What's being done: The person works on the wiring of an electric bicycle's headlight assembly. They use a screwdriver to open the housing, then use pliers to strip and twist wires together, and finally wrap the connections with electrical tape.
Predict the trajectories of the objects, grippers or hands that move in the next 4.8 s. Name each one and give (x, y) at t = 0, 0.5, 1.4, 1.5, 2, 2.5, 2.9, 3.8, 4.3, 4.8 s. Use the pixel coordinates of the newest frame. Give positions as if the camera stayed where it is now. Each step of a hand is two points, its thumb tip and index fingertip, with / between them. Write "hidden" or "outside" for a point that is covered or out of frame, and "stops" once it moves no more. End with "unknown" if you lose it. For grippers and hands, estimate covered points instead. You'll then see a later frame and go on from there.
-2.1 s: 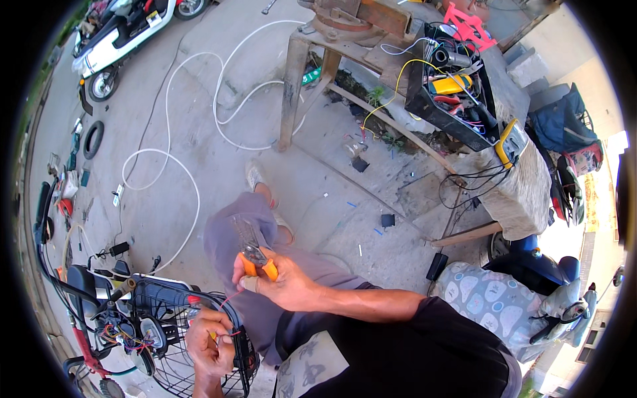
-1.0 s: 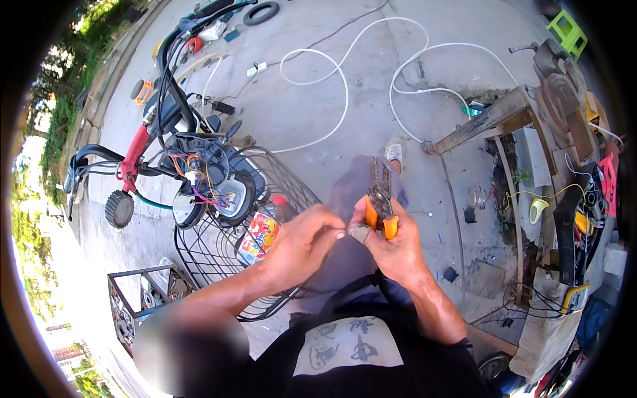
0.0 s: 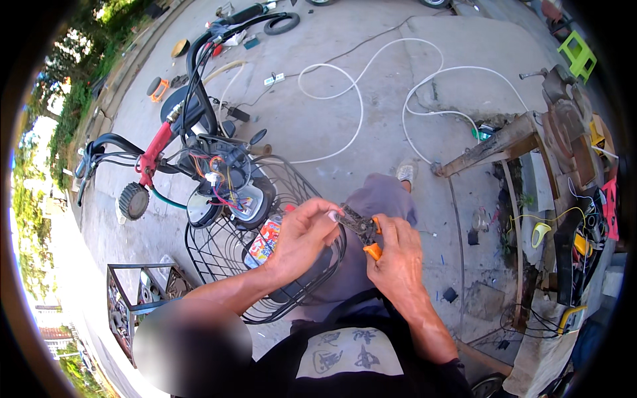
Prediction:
orange-handled wire stripper pliers: (365, 232) (365, 233) (367, 234) (369, 233) (407, 225) (499, 305) (561, 355) hidden hidden (558, 363)
short thin red wire: (338, 214) (339, 214) (339, 215) (342, 213) (336, 209) hidden hidden (291, 260) hidden hidden
left hand: (335, 212)/(340, 215) (336, 214)/(341, 217) (339, 219)/(339, 223) (339, 222)/(339, 225) (328, 214)/(331, 219) (310, 226)/(318, 220) (319, 227)/(324, 221) (277, 266)/(272, 256) (223, 213)/(223, 210) (233, 196)/(234, 192)
right hand: (370, 250)/(378, 217) (373, 251)/(376, 221) (373, 244)/(381, 228) (379, 235)/(391, 223) (394, 232)/(404, 219) (479, 288)/(521, 282) (558, 354)/(559, 364) (303, 266)/(290, 247) (480, 236)/(480, 223) (547, 332)/(561, 324)

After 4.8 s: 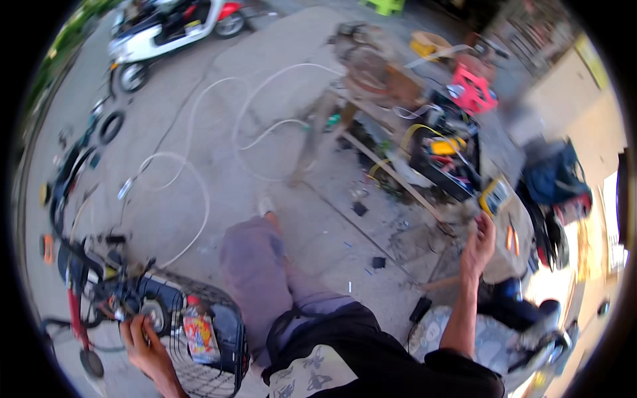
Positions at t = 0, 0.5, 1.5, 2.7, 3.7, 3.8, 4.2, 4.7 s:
orange-handled wire stripper pliers: (512, 235) (517, 233) (350, 249) (350, 249) (330, 248) (329, 245) (329, 223) (262, 221)
left hand: (142, 323)/(140, 319) (152, 324)/(147, 319) (156, 329)/(156, 325) (144, 370)/(136, 369) (167, 364)/(163, 365) (165, 363)/(161, 362) (168, 345)/(164, 338) (164, 320)/(160, 315)
right hand: (475, 227)/(482, 211) (508, 235)/(527, 238) (502, 198)/(500, 192) (318, 270)/(324, 263) (318, 256)/(326, 258) (320, 254)/(329, 258) (330, 223)/(330, 229) (264, 232)/(257, 227)

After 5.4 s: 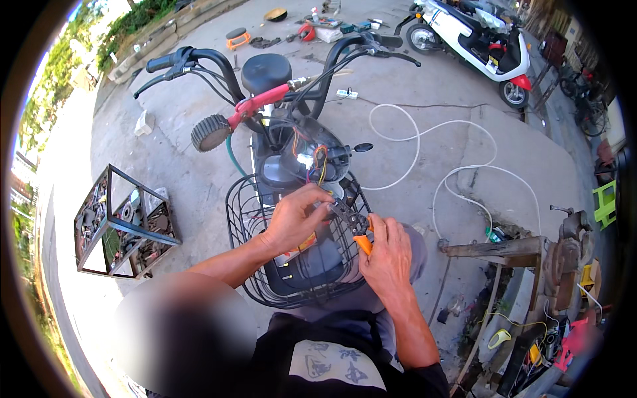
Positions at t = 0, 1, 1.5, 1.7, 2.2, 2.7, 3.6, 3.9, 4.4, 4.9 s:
orange-handled wire stripper pliers: (358, 228) (356, 226) (395, 221) (408, 238) (494, 389) outside hidden hidden hidden hidden
short thin red wire: hidden hidden hidden hidden hidden hidden (326, 224) (346, 266) (351, 192) (327, 214)
left hand: (326, 208)/(329, 201) (329, 208)/(327, 204) (325, 206)/(325, 206) (325, 200)/(327, 199) (305, 195)/(307, 186) (306, 188)/(307, 179) (307, 213)/(315, 209) (329, 233)/(337, 222) (329, 190)/(338, 179) (312, 204)/(320, 199)
right hand: (364, 247)/(372, 216) (362, 246)/(368, 223) (390, 233)/(403, 217) (396, 250)/(419, 226) (491, 371)/(518, 388) outside (339, 239)/(340, 216) (341, 232)/(333, 221) (354, 195)/(353, 192) (332, 206)/(328, 197)

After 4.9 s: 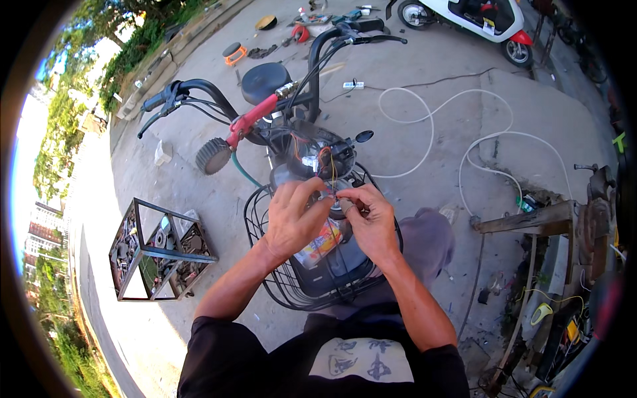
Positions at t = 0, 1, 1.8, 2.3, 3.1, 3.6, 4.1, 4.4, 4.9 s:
short thin red wire: (340, 214) (332, 229) stops
left hand: (323, 206)/(328, 200) (321, 208)/(323, 200) (319, 206)/(321, 206) (316, 208)/(322, 202) (322, 213)/(317, 195) (322, 208)/(321, 202) (314, 206)/(316, 196) (314, 215)/(322, 202) (312, 212)/(321, 200)
right hand: (345, 205)/(339, 196) (342, 212)/(335, 200) (334, 213)/(332, 204) (338, 210)/(333, 201) stops

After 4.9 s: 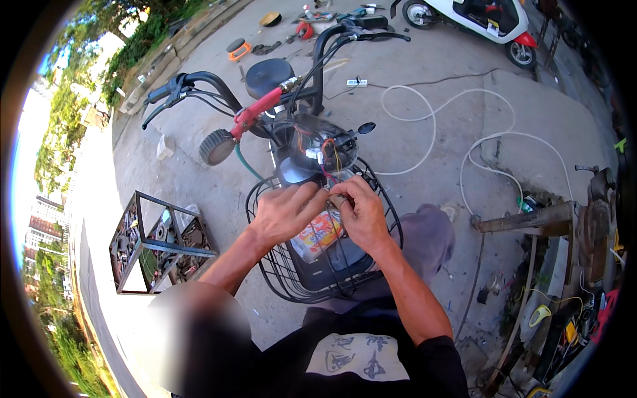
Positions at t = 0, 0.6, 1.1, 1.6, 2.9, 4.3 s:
left hand: (314, 204)/(322, 192) (326, 195)/(325, 204) (314, 207)/(321, 195) (325, 195)/(326, 200) (322, 200)/(322, 202) (318, 198)/(320, 187)

